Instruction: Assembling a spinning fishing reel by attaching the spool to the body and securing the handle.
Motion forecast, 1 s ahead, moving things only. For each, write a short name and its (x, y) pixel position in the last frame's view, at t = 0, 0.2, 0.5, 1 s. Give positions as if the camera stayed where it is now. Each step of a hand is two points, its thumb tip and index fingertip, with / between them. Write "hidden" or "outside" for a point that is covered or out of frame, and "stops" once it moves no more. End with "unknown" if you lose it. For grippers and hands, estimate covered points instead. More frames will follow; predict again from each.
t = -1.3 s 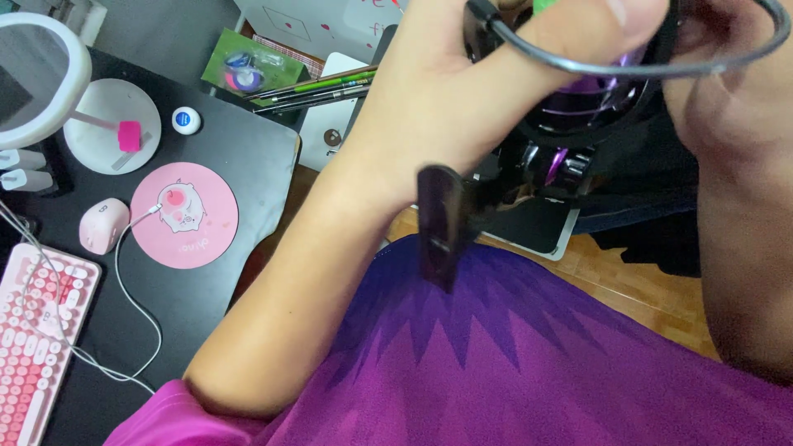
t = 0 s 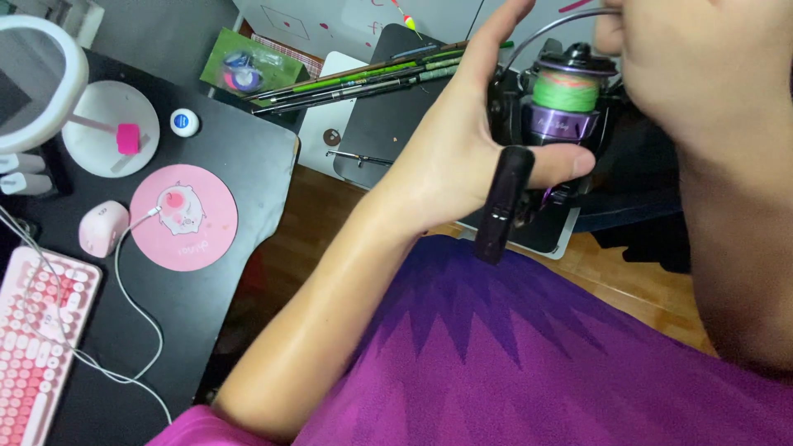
black and purple spinning fishing reel: (554, 136) (558, 154) (546, 151) (554, 143)
left hand: (592, 171)/outside (566, 184)/(508, 10) (572, 186)/outside (565, 176)/outside
right hand: (667, 1)/(622, 14) outside/(578, 28) (534, 2)/(534, 28) outside

